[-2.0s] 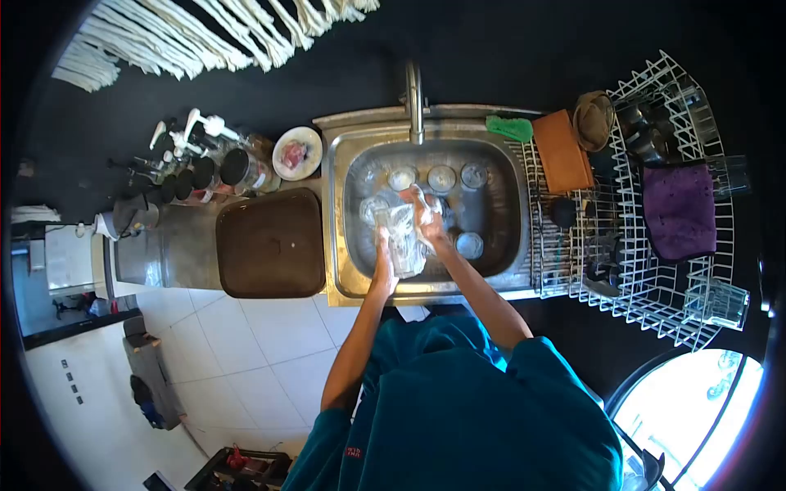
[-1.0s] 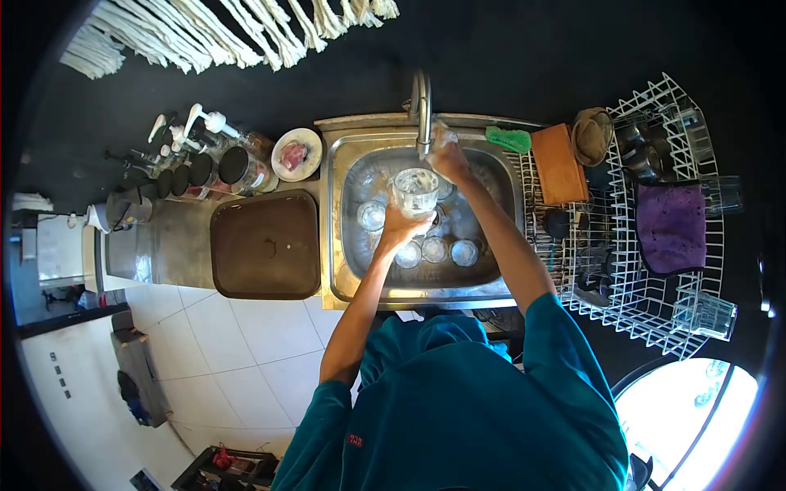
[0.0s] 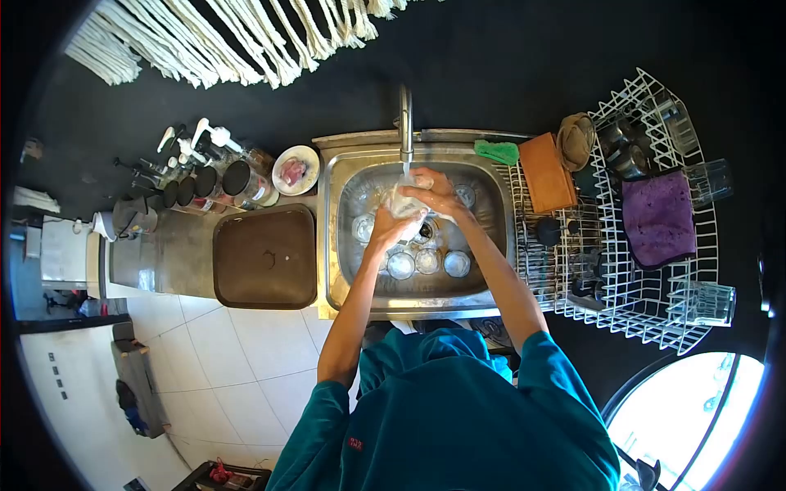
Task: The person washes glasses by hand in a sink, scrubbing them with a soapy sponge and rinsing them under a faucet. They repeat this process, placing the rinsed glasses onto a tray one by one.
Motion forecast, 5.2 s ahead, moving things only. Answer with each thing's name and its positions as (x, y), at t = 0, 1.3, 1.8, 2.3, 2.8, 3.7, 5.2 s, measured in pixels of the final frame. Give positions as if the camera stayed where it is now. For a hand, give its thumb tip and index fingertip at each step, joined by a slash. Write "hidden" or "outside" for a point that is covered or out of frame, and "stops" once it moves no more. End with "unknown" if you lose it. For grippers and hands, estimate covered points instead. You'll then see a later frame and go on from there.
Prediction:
large clear glass: (407, 206) (401, 204) (392, 212) (401, 192) (408, 201) (404, 204) (391, 215)
left hand: (425, 213)/(410, 191) (384, 189)/(401, 203) (377, 202)/(394, 203) (383, 193)/(408, 197) (386, 193)/(409, 193) (386, 196)/(412, 205) (366, 212)/(378, 215)
right hand: (402, 195)/(412, 173) (404, 193)/(425, 171) (367, 147)/(370, 146) (399, 197)/(408, 166) (391, 199)/(425, 162) (396, 205)/(410, 172) (386, 170)/(390, 159)

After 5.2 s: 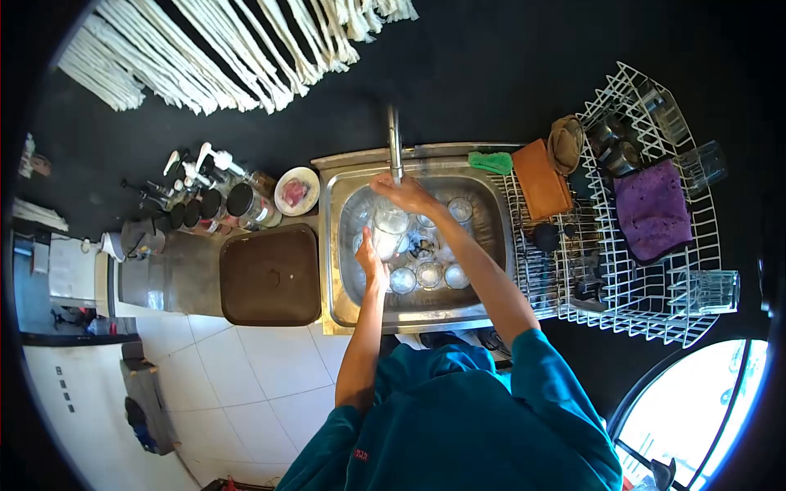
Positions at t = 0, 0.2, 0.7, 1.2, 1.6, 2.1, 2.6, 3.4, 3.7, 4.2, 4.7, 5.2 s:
large clear glass: (388, 231) (390, 226) (408, 217) (404, 215) (406, 215) (401, 213) (394, 220) (389, 226) (387, 224) (410, 220) (398, 221) (404, 217)
left hand: (363, 228)/(377, 231) (363, 221)/(381, 221) (390, 216)/(414, 223) (382, 209)/(399, 204) (384, 206)/(408, 209) (378, 206)/(399, 204) (374, 218)/(395, 221) (361, 220)/(371, 219) (354, 215)/(357, 209) (403, 195)/(397, 193) (391, 223)/(407, 226) (382, 211)/(411, 211)
right hand: (380, 187)/(385, 176) (389, 222)/(401, 187) (394, 221)/(422, 187) (392, 226)/(418, 182) (395, 210)/(428, 181) (391, 197)/(415, 180) (381, 204)/(402, 191) (382, 232)/(401, 194) (400, 221)/(412, 202) (436, 217)/(425, 218) (388, 239)/(421, 179) (389, 209)/(412, 179)

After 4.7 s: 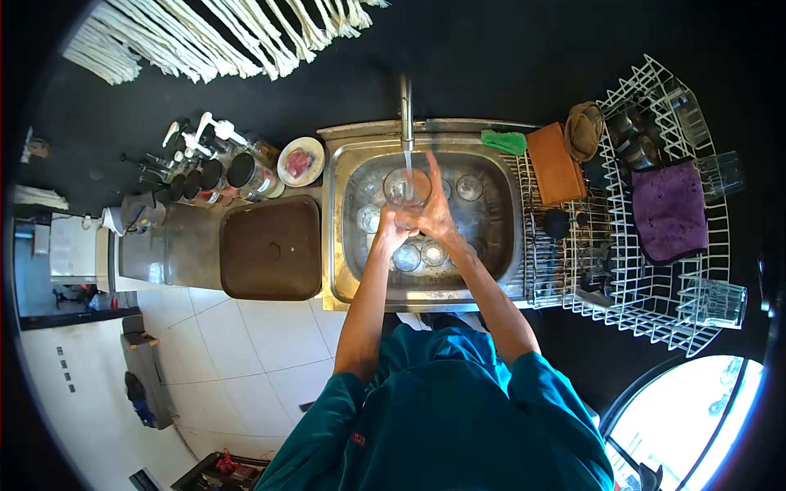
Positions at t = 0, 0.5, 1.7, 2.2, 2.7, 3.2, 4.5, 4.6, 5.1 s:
large clear glass: (407, 196) (413, 192) (416, 194) (394, 207) (386, 207) (369, 213) (275, 215) stops
small clear glass: (434, 254) (434, 254) (434, 254) (434, 254) (434, 254) (434, 254) (420, 197) (411, 188) (409, 196)
left hand: (398, 198)/(414, 202) (390, 185)/(420, 187) (397, 186)/(409, 189) (410, 227)/(396, 211) (387, 228)/(365, 198) (364, 233)/(352, 200) (368, 202)/(359, 186) (380, 193)/(380, 189) (390, 180)/(406, 190)
right hand: (395, 215)/(432, 154) (397, 184)/(422, 153) (406, 185)/(428, 162) (390, 209)/(405, 173) (420, 203)/(431, 196) (414, 260)/(422, 227) (410, 208)/(422, 177) (401, 197)/(415, 166) (401, 184)/(405, 178)

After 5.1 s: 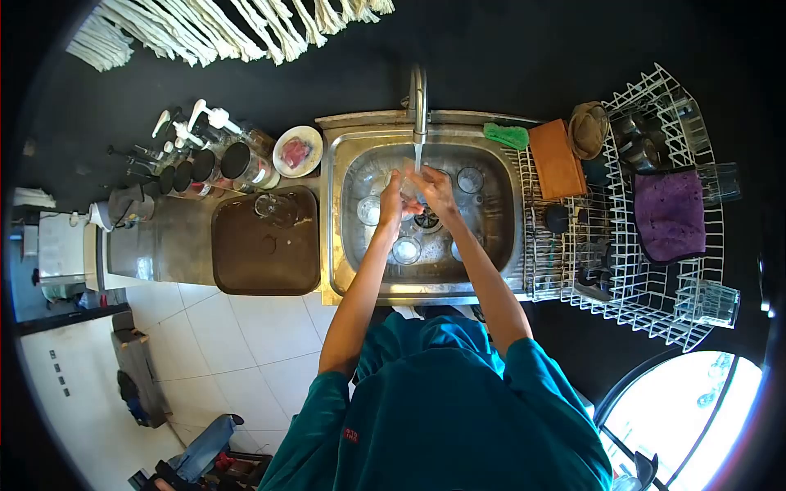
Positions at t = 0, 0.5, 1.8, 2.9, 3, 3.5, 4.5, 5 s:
small clear glass: (414, 189) (414, 182) (412, 179) (416, 201) (415, 204) (320, 225) (278, 247) (278, 247)
clear drinking glass: (459, 249) (459, 249) (459, 249) (459, 249) (459, 249) (458, 245) (410, 187) (416, 189)
left hand: (395, 172)/(410, 182) (391, 179)/(405, 176) (389, 179)/(404, 177) (422, 206)/(411, 185) (423, 209)/(412, 188) (331, 230)/(316, 217) (379, 214)/(368, 202) (397, 167)/(422, 184)
right hand: (407, 177)/(410, 170) (405, 185)/(412, 165) (400, 189)/(418, 155) (444, 223)/(463, 195) (448, 236)/(467, 205) (452, 256)/(464, 229) (410, 187)/(425, 166) (410, 176)/(415, 181)

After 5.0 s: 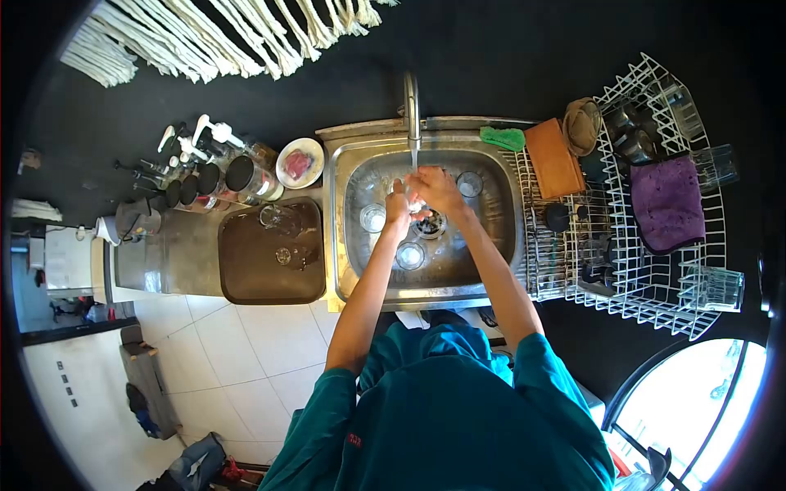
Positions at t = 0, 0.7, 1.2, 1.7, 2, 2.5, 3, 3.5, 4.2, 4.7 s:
clear drinking glass: (414, 194) (404, 192) (402, 198) (400, 191) (412, 192) (407, 190) (412, 186) (434, 183) (409, 226) (394, 238)
left hand: (395, 174)/(421, 189) (383, 173)/(408, 181) (380, 174)/(406, 184) (386, 180)/(408, 186) (390, 179)/(409, 183) (381, 181)/(406, 182) (385, 179)/(419, 177) (416, 162)/(432, 179) (408, 212)/(391, 216) (405, 239)/(389, 224)
right hand: (408, 181)/(413, 187) (399, 174)/(402, 168) (390, 183)/(409, 159) (397, 195)/(411, 161) (411, 190)/(429, 167) (402, 198)/(418, 166) (406, 190)/(421, 164) (448, 169)/(442, 160) (406, 235)/(414, 211) (419, 236)/(422, 220)

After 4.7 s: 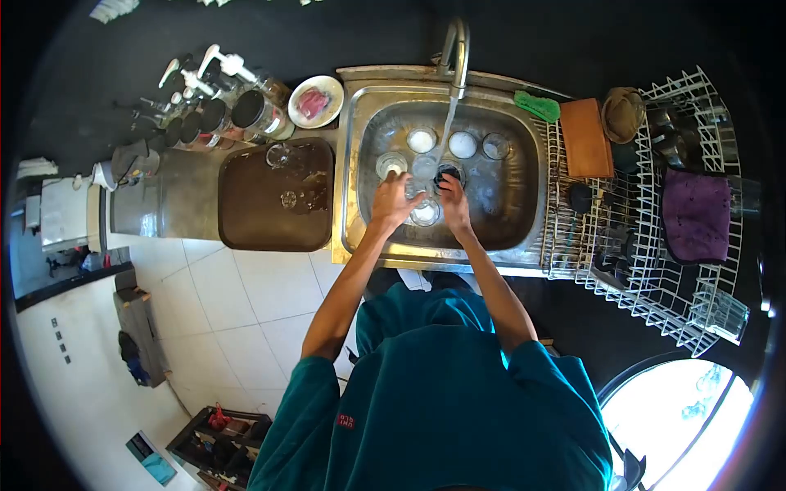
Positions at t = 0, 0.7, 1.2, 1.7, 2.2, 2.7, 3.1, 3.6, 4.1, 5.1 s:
clear drinking glass: (413, 191) (256, 199) (261, 166) stops
clear drinking glass: (424, 212) (449, 191) (437, 147) (437, 150) (433, 151) (452, 145) (440, 154) (442, 140) (429, 153) (449, 154)
left hand: (425, 194)/(409, 175) (267, 201)/(247, 190) (271, 169)/(255, 154) (245, 181)/(235, 174) (415, 138)/(429, 146) (450, 129)/(442, 132) (422, 128)/(438, 142) (415, 130)/(444, 143) (406, 141)/(438, 151) (432, 128)/(450, 139)
right hand: (439, 192)/(443, 176) (440, 202)/(466, 172) (424, 159)/(456, 133) (436, 145)/(452, 132) (433, 147)/(443, 143) (463, 124)/(456, 141) (437, 139)/(434, 139) (431, 144)/(452, 112) (416, 110)/(417, 117) (447, 149)/(464, 116)

